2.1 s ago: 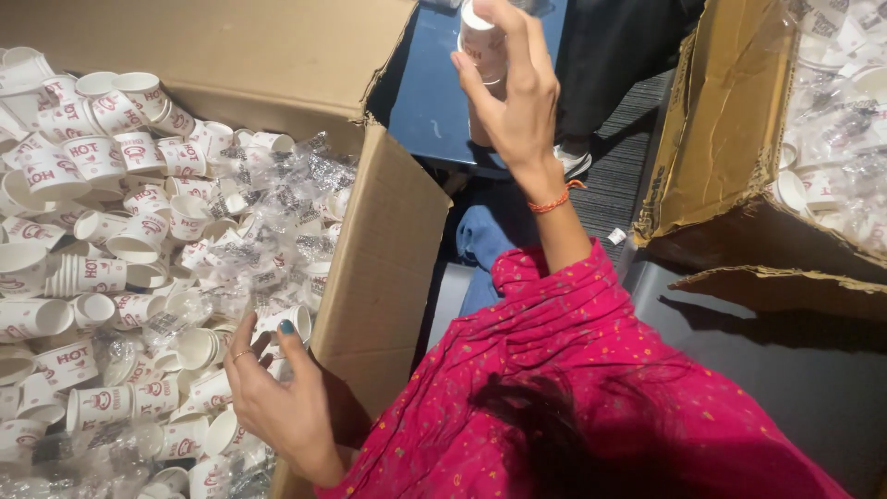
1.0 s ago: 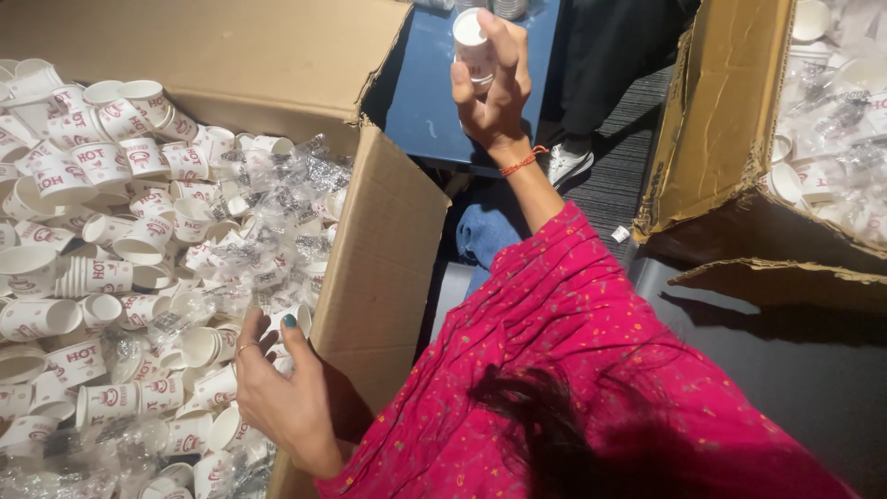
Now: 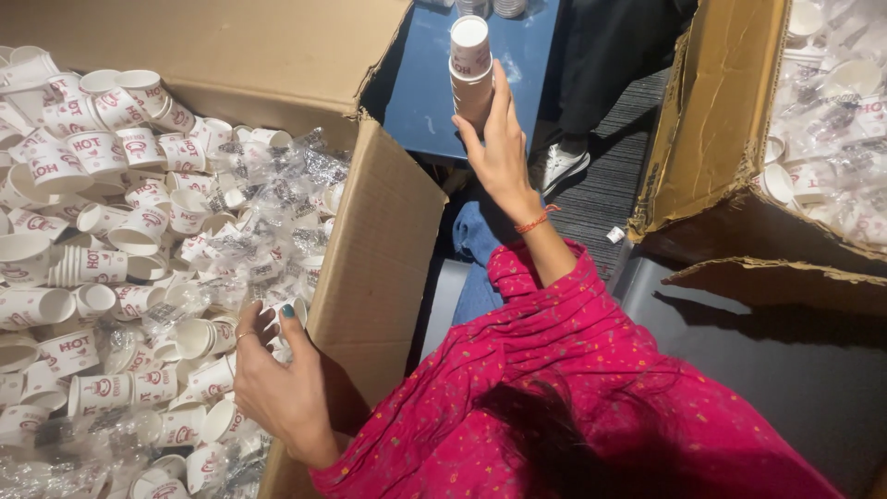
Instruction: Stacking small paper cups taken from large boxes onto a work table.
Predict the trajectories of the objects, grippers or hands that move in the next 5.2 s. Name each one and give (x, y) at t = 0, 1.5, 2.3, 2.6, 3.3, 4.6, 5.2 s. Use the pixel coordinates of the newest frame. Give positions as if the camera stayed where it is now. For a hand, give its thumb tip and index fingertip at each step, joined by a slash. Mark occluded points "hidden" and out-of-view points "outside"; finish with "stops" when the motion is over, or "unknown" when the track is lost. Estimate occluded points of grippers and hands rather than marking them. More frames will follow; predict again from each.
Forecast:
clear plastic sleeve: hidden (252, 295) (216, 343) (381, 196) (462, 178) (344, 29) (407, 19)
left hand: (284, 316)/(251, 306) (270, 334)/(234, 325) (208, 391)/(156, 392) (314, 258)/(258, 259) (311, 294)/(375, 205) (408, 77)/(381, 36) (411, 74)/(397, 62)
right hand: (457, 118)/(502, 60) (448, 130)/(503, 71) (464, 141)/(520, 91) (493, 161)/(517, 128) (520, 148)/(506, 148) (489, 25)/(470, 31) (468, 60)/(460, 70)

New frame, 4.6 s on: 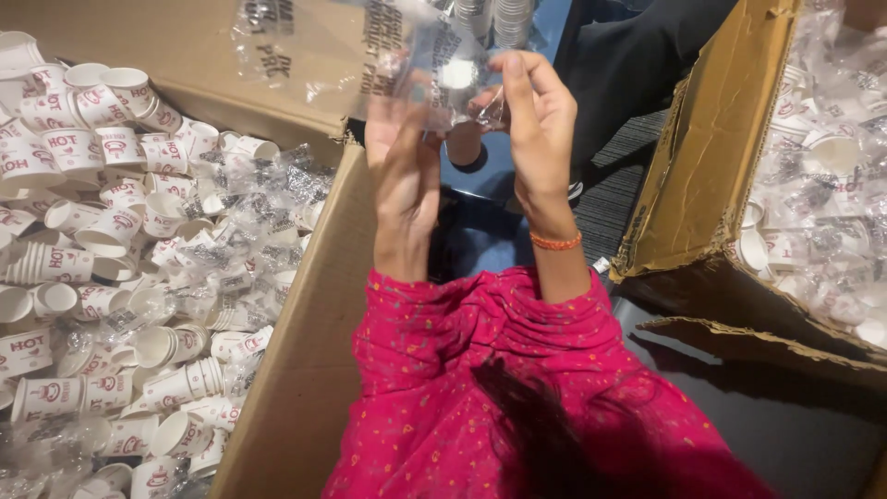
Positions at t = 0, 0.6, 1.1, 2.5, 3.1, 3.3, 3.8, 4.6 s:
stack of white paper cups: (462, 111) (462, 111) (452, 84) (417, 76) (438, 70) (437, 69) (430, 68) (414, 66)
clear plastic sleeve: (363, 58) (428, 43) (441, 87) (413, 83) (438, 80) (437, 79) (432, 75) (417, 70)
left hand: (425, 110)/(401, 65) (427, 96)/(414, 82) (433, 124)/(429, 115) (401, 92)/(414, 96) (426, 134)/(423, 123) (429, 138)/(428, 131) (429, 119)/(409, 105) (425, 115)/(418, 67)
right hand: (513, 66)/(492, 69) (486, 89)/(478, 98) (476, 124)/(493, 109) (434, 161)/(447, 90) (452, 116)/(464, 77) (454, 116)/(465, 78) (444, 116)/(452, 76) (440, 114)/(457, 88)

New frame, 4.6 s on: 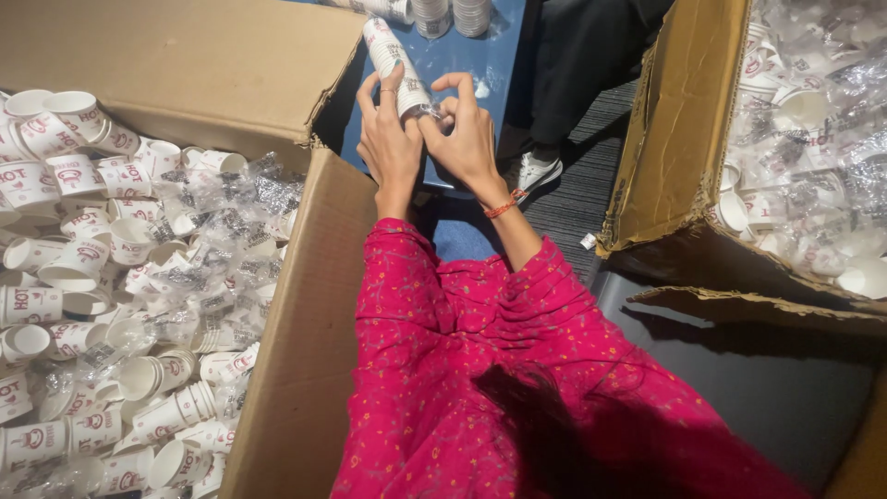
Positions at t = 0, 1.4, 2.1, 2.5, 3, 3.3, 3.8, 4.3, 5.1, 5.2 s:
stack of white paper cups: (396, 69) (416, 67) (417, 70) (416, 69) (413, 65) (408, 64) (408, 68) (415, 66) (427, 60) (430, 52)
clear plastic sleeve: (396, 69) (416, 67) (417, 70) (416, 69) (414, 65) (409, 64) (407, 68) (415, 66) (427, 60) (430, 52)
left hand: (409, 115)/(397, 66) (418, 110)/(418, 81) (431, 117)/(422, 82) (429, 118)/(422, 76) (427, 116)/(416, 76) (416, 116)/(414, 78) (416, 115)/(410, 86) (412, 115)/(411, 98) (436, 121)/(407, 101) (438, 122)/(408, 97)
right hand: (425, 114)/(440, 85) (439, 107)/(448, 93) (442, 114)/(450, 98) (443, 113)/(448, 98) (438, 111)/(446, 93) (430, 112)/(440, 92) (429, 107)/(438, 92) (419, 97)/(442, 76) (420, 100)/(463, 50) (423, 96)/(465, 44)

